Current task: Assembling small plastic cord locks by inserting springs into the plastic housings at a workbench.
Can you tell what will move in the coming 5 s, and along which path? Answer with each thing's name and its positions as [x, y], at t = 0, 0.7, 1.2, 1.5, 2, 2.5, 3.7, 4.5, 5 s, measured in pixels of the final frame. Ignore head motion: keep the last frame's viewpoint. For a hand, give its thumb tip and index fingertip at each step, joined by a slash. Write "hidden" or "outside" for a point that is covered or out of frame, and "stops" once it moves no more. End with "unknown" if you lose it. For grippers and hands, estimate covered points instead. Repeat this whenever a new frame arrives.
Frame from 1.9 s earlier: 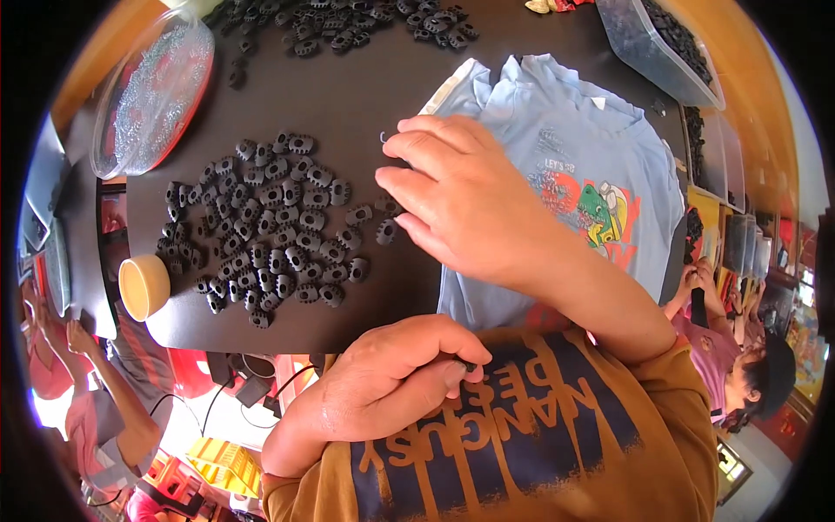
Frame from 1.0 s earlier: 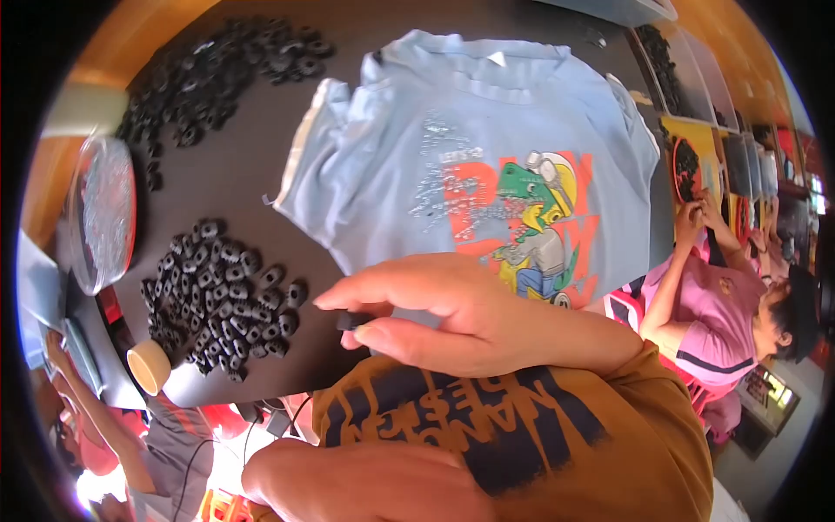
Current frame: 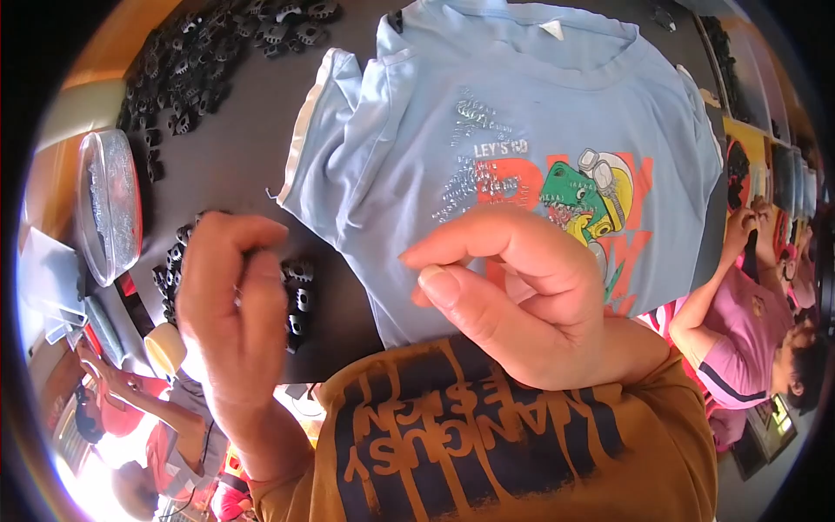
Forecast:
black plastic cord lock housing: hidden hidden [389, 301] [404, 321] [402, 333] [402, 328] [412, 336] [425, 300] [406, 332]
left hand: [258, 258]/[268, 239] [319, 309]/[307, 277] [316, 248]/[349, 201] [319, 127]/[338, 95] [429, 106]/[443, 87] [422, 117]/[428, 106] [379, 112]/[382, 86] [360, 342]/[355, 326] [372, 343]/[363, 340]
right hand: [443, 290]/[415, 262] [395, 324]/[380, 286] [400, 332]/[366, 295] [407, 350]/[376, 303] [405, 362]/[377, 314] [404, 359]/[378, 313] [419, 363]/[395, 322] [429, 330]/[412, 293] [417, 333]/[401, 325]

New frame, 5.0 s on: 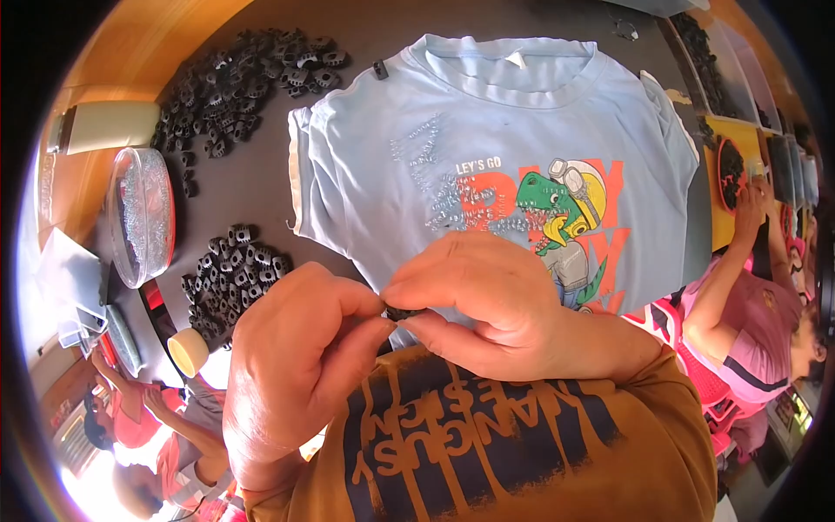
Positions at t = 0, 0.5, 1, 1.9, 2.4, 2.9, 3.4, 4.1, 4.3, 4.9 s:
black plastic cord lock housing: [402, 312] [410, 306] [422, 286] [418, 294] [405, 312] [413, 288] [417, 290] [424, 272] [417, 284] [414, 273]
small metal spring: [390, 307] [396, 307] [414, 285] [409, 292] hidden hidden hidden hidden hidden hidden
black plastic cord lock plunger: hidden hidden [361, 317] [381, 313] [383, 312] [396, 284] [396, 286] [410, 269] [407, 282] [404, 271]
left hand: [374, 321]/[366, 315] [345, 306]/[348, 288] [359, 328]/[372, 257] [366, 321]/[359, 290] [367, 326]/[366, 293] [382, 297]/[383, 274] [373, 295]/[386, 266] [399, 302]/[396, 230] [402, 303]/[397, 241] [409, 282]/[389, 233]
right hand: [413, 317]/[396, 300] [408, 335]/[401, 300] [426, 318]/[406, 269] [421, 323]/[405, 284] [411, 329]/[400, 293] [418, 304]/[416, 275] [417, 316]/[418, 280] [429, 298]/[415, 268] [426, 307]/[407, 282] [434, 290]/[415, 274]

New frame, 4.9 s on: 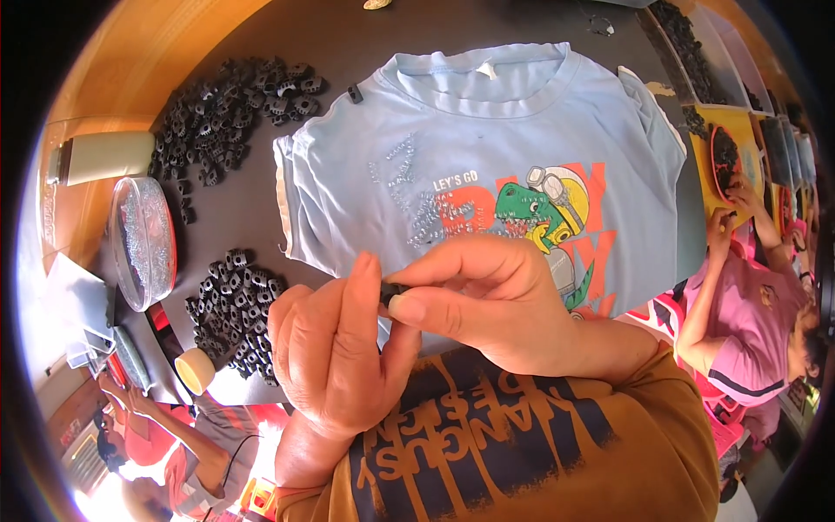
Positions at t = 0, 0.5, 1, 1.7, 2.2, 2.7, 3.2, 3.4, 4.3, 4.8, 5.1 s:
black plastic cord lock housing: [393, 294] [352, 217] outside hidden hidden hidden hidden hidden hidden hidden hidden
black plastic cord lock plunger: [384, 292] [338, 198] outside hidden hidden hidden hidden hidden hidden hidden hidden
black plastic cord lock housing: hidden hidden hidden hidden hidden hidden hidden hidden [386, 277] [398, 315] [395, 304]
small metal spring: hidden hidden hidden hidden hidden [387, 182] [305, 194] hidden hidden hidden [326, 306]
left hand: [393, 301]/[366, 258] [355, 243]/[342, 170] outside [367, 196]/[369, 173] [379, 193]/[383, 176] [368, 196]/[374, 187] [280, 191]/[307, 157] [273, 130]/[282, 123] [375, 296]/[369, 251] [376, 349]/[371, 298] [276, 313]/[317, 244]
right hand: [410, 310]/[393, 295] [417, 281]/[374, 261] [400, 308]/[364, 305] [395, 377]/[388, 369] [397, 378]/[388, 370] [394, 391]/[385, 380] [394, 389]/[385, 379] [394, 391]/[384, 380] [418, 327]/[393, 246] [418, 340]/[391, 297] [416, 320]/[399, 287]

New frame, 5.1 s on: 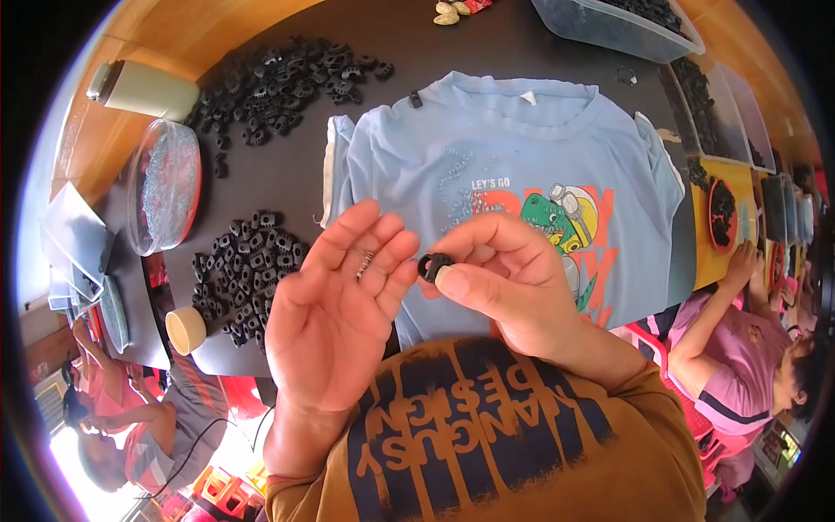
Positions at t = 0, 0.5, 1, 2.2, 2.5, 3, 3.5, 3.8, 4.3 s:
black plastic cord lock housing: [434, 268] [432, 282] [430, 291] [423, 298] [421, 299] [423, 299] [434, 278] [439, 264] [426, 298]
small metal spring: [364, 265] [411, 287] [410, 291] [413, 297] [414, 299] [416, 298] [427, 278] [433, 264] [414, 296]
black plastic cord lock plunger: hidden hidden hidden hidden hidden [351, 98] [347, 106] [396, 245] [399, 293]
left hand: [314, 261]/[366, 208] [393, 312]/[403, 219] [382, 316]/[436, 198] [443, 344]/[449, 257] [439, 339]/[418, 227] [331, 108]/[341, 92] [341, 119]/[349, 102] [378, 259]/[396, 224] [386, 305]/[396, 273]
right hand: [453, 284]/[440, 254] [449, 290]/[438, 260] [445, 304]/[439, 274] [439, 317]/[419, 291] [435, 319]/[408, 292] [433, 315]/[416, 291] [443, 299]/[426, 273] [448, 287]/[429, 256] [435, 315]/[422, 289]

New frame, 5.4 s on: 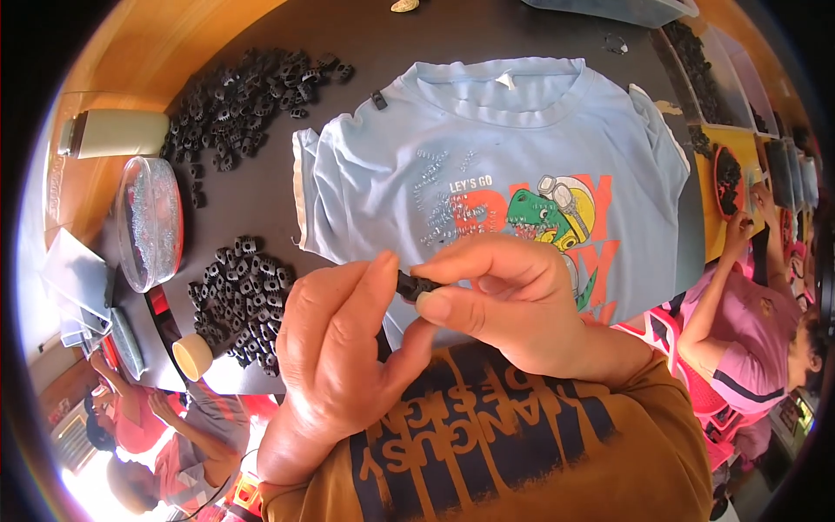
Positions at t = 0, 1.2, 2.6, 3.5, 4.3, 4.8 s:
black plastic cord lock housing: hidden hidden hidden hidden [344, 203] [428, 273]
left hand: [399, 307]/[388, 257] outside [387, 180]/[391, 164] [277, 134]/[280, 117] [334, 211]/[334, 183] [404, 302]/[402, 267]
right hand: [428, 310]/[416, 286] [413, 299]/[385, 289] [413, 371]/[393, 369] [408, 367]/[389, 363] [440, 314]/[420, 257] [448, 297]/[433, 269]

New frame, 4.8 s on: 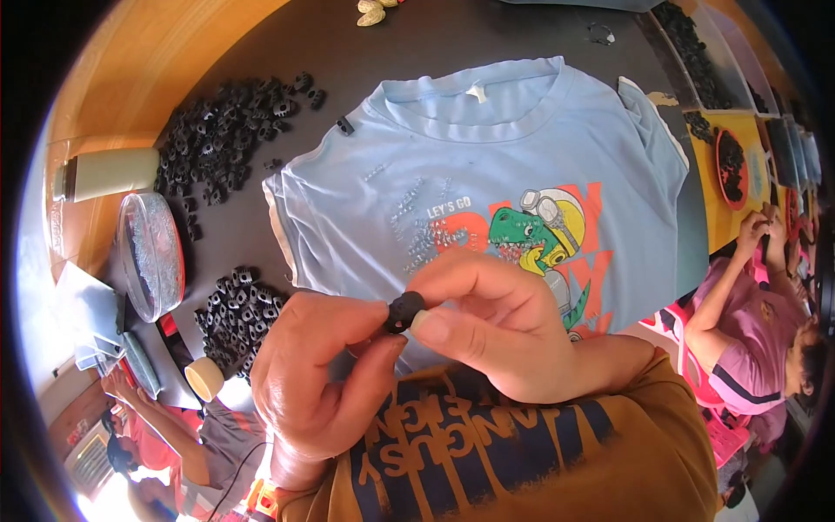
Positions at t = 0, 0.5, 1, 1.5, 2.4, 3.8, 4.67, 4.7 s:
black plastic cord lock housing: [404, 311] [411, 322] [419, 285] [426, 284] [393, 348] stops
small metal spring: [374, 174] [374, 174] [370, 175] [369, 253] hidden [385, 341] [380, 348] [378, 348]
black plastic cord lock plunger: [273, 164] [273, 164] [273, 164] [273, 164] [273, 164] [256, 175] [363, 348] [360, 348]
left hand: [387, 335]/[378, 309] [388, 340]/[384, 307] [362, 189]/[358, 176] [355, 271]/[350, 252] [357, 366]/[365, 345] [260, 175]/[257, 158] [355, 358]/[351, 322] [353, 359]/[350, 323]
right hand: [422, 337]/[408, 308] [431, 333]/[400, 308] [440, 292]/[411, 266] [455, 286]/[421, 266] [403, 365]/[387, 341] [410, 362]/[384, 329] [411, 369]/[382, 336] [411, 369]/[382, 337]

